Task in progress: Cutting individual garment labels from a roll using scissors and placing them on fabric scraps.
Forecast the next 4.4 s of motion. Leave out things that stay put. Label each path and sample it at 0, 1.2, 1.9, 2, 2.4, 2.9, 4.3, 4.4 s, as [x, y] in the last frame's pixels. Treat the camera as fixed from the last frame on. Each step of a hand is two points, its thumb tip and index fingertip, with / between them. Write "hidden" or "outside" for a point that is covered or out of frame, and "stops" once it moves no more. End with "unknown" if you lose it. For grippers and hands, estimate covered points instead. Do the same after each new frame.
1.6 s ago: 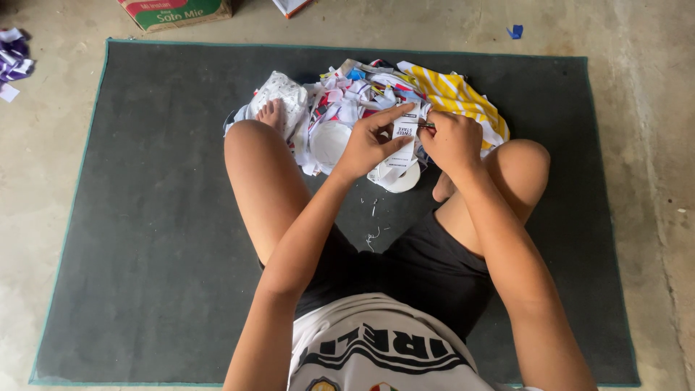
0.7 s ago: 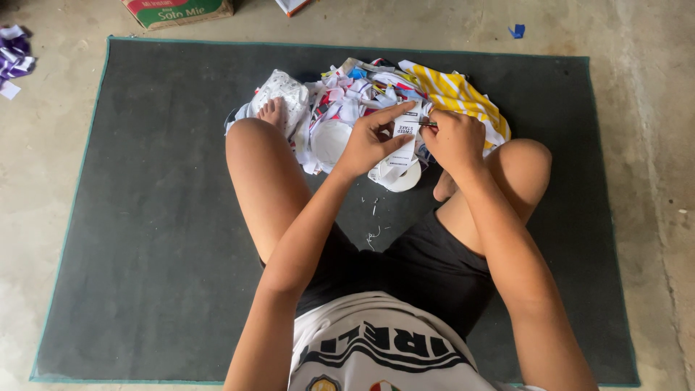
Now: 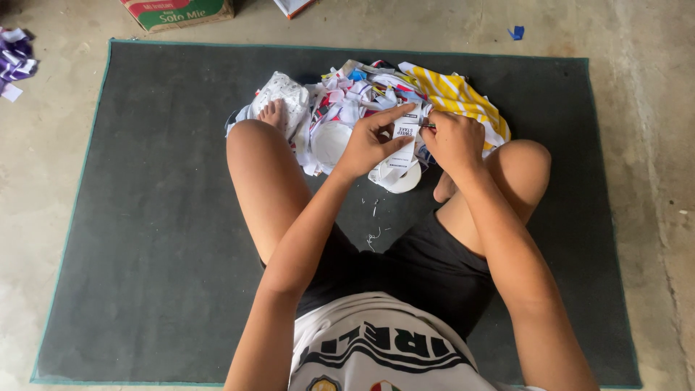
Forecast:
black thread snips with red and green handles: [429, 126] [428, 127] [428, 126] [427, 127] [425, 127] [422, 127] [505, 92] [507, 91]
white printed label strip on a roll: [404, 140] [404, 141] [405, 141] [404, 141] [404, 142] [404, 144] [437, 122] [437, 122]
small white cut label: hidden hidden hidden hidden hidden hidden [400, 115] [377, 109]
left hand: [410, 139]/[411, 105] [410, 140]/[412, 106] [410, 140]/[412, 106] [410, 140]/[413, 106] [411, 141]/[414, 107] [412, 142]/[414, 108] [397, 151]/[402, 120] [384, 136]/[383, 114]
right hand: [425, 121]/[437, 134] [429, 126]/[434, 129] [429, 127]/[434, 131] [430, 127]/[434, 132] [431, 130]/[433, 133] [429, 130]/[430, 131] [478, 90]/[472, 79] [479, 89]/[474, 79]

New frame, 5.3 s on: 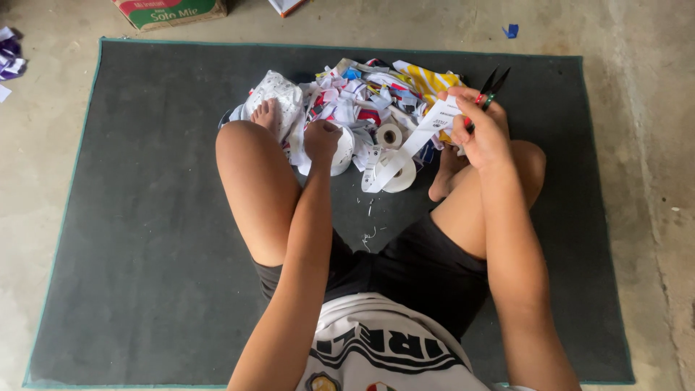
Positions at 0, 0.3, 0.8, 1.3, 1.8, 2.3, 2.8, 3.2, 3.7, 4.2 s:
black thread snips with red and green handles: [485, 96] [480, 99] [455, 108] [452, 112] [449, 102] [436, 105] [434, 113] [434, 112] [424, 111] [415, 124]
white printed label strip on a roll: [428, 128] [426, 128] [412, 133] [413, 146] [395, 133] [387, 129] [369, 122] [326, 122] [329, 129] [371, 139]
left hand: [340, 131]/[337, 128] [338, 137]/[326, 128] [404, 121]/[401, 98] [413, 149]/[416, 100] [395, 124]/[399, 95] [387, 127]/[389, 98] [368, 116]/[366, 89] [317, 111]/[313, 86] [320, 120]/[318, 96] [378, 132]/[376, 104]
right hand: [455, 95]/[449, 86] [453, 96]/[446, 87] [432, 117]/[418, 99] [430, 124]/[422, 104] [437, 112]/[434, 108] [427, 112]/[422, 112] [428, 119]/[424, 118] [428, 119]/[430, 123] [415, 118]/[414, 119] [407, 126]/[410, 122]

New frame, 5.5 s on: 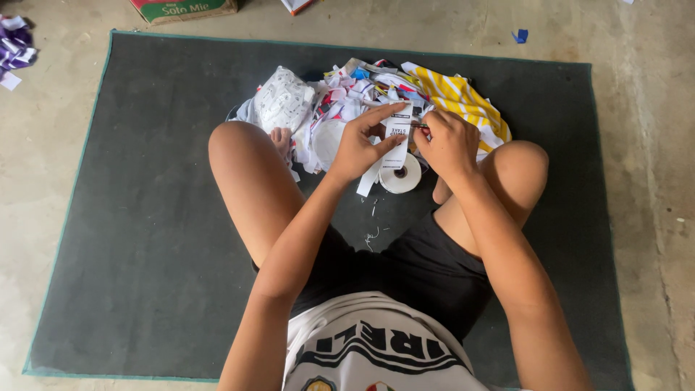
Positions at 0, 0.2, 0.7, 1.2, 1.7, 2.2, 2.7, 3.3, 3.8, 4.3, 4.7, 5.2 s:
black thread snips with red and green handles: [421, 126] [421, 126] [420, 127] [419, 127] [419, 127] [418, 127] [417, 127] [415, 127] [418, 126] [441, 110] [467, 102] [466, 107]
small white cut label: hidden hidden hidden hidden hidden hidden hidden hidden hidden [409, 113] [387, 105] [345, 123]
left hand: [402, 138]/[403, 105] [402, 138]/[402, 104] [402, 138]/[401, 105] [403, 138]/[403, 105] [403, 139]/[403, 104] [403, 140]/[402, 105] [403, 141]/[404, 108] [404, 141]/[405, 108] [402, 139]/[403, 105] [407, 142]/[408, 109] [386, 127]/[388, 98] [351, 129]/[349, 116]
right hand: [421, 124]/[431, 133] [422, 124]/[431, 134] [420, 124]/[430, 133] [420, 124]/[430, 134] [418, 124]/[429, 132] [417, 124]/[429, 131] [419, 126]/[427, 132] [418, 128]/[428, 134] [416, 130]/[426, 133] [421, 118]/[424, 107] [441, 110]/[447, 98] [440, 111]/[445, 104]

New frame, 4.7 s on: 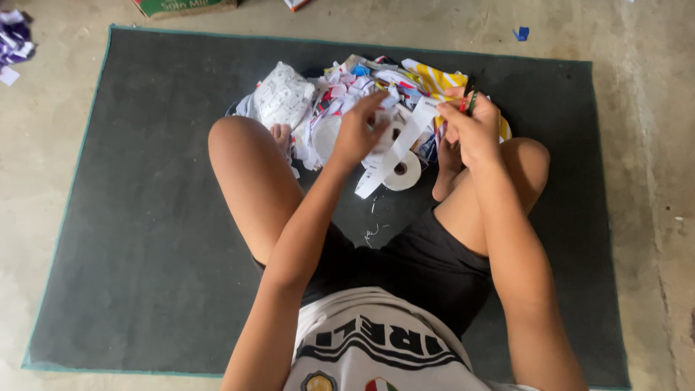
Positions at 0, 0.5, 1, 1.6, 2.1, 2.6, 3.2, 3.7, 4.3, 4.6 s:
black thread snips with red and green handles: [469, 99] [468, 104] [463, 105] [452, 108] [418, 133] [429, 124] [424, 115] [420, 117] [426, 124] [420, 126]
white printed label strip on a roll: [410, 133] [411, 134] [411, 135] [404, 143] [390, 124] [388, 122] [394, 129] [396, 134] stops
small white cut label: [389, 101] [346, 119] [342, 122] hidden hidden hidden hidden hidden hidden hidden
left hand: [387, 123]/[389, 93] [352, 125]/[350, 112] [345, 127]/[345, 123] [408, 116]/[396, 93] [396, 115]/[386, 78] [400, 127]/[398, 85] [402, 134]/[404, 95] [406, 139]/[410, 98] stops
right hand: [442, 106]/[448, 95] [442, 108]/[446, 100] [438, 109]/[442, 102] [429, 114]/[433, 105] [402, 150]/[409, 142] [418, 126]/[424, 126] [421, 114]/[425, 132] [415, 116]/[423, 135] [424, 122]/[438, 133] [420, 122]/[433, 135]

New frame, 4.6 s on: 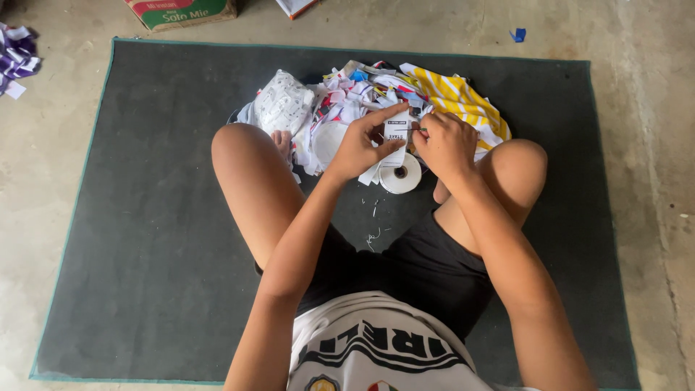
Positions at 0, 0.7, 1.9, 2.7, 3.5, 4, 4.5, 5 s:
black thread snips with red and green handles: [418, 130] [418, 130] [416, 131] [416, 131] [414, 132] [415, 132] [414, 131] [440, 117]
right hand: [418, 126]/[430, 138] [414, 128]/[429, 139] [414, 129]/[426, 140] [413, 132]/[426, 140] [413, 133]/[423, 140] [413, 134]/[425, 140] [416, 132]/[422, 138] [419, 118]/[435, 122]

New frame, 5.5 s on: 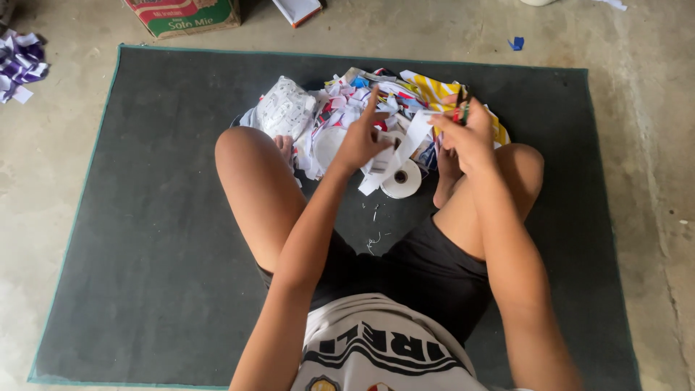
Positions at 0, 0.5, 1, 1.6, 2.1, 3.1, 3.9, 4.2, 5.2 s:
black thread snips with red and green handles: [462, 110] [476, 112] [454, 114] [422, 140] [439, 128] [428, 129] [420, 132] stops
white printed label strip on a roll: [412, 139] [422, 138] [408, 142] [386, 136] [391, 146] [387, 144] [396, 151] stops
small white cut label: [379, 115] [345, 134] hidden hidden hidden hidden hidden hidden hidden
left hand: [389, 144]/[373, 86] [352, 143]/[345, 126] [410, 141]/[404, 108] [388, 132]/[386, 105] [397, 149]/[393, 98] [394, 135]/[394, 103] [403, 146]/[409, 111] stops
right hand: [433, 117]/[445, 102] [446, 116]/[454, 104] [429, 122]/[436, 112] [402, 150]/[408, 142] [419, 124]/[424, 141] [423, 134]/[433, 139] [418, 132]/[426, 138] stops

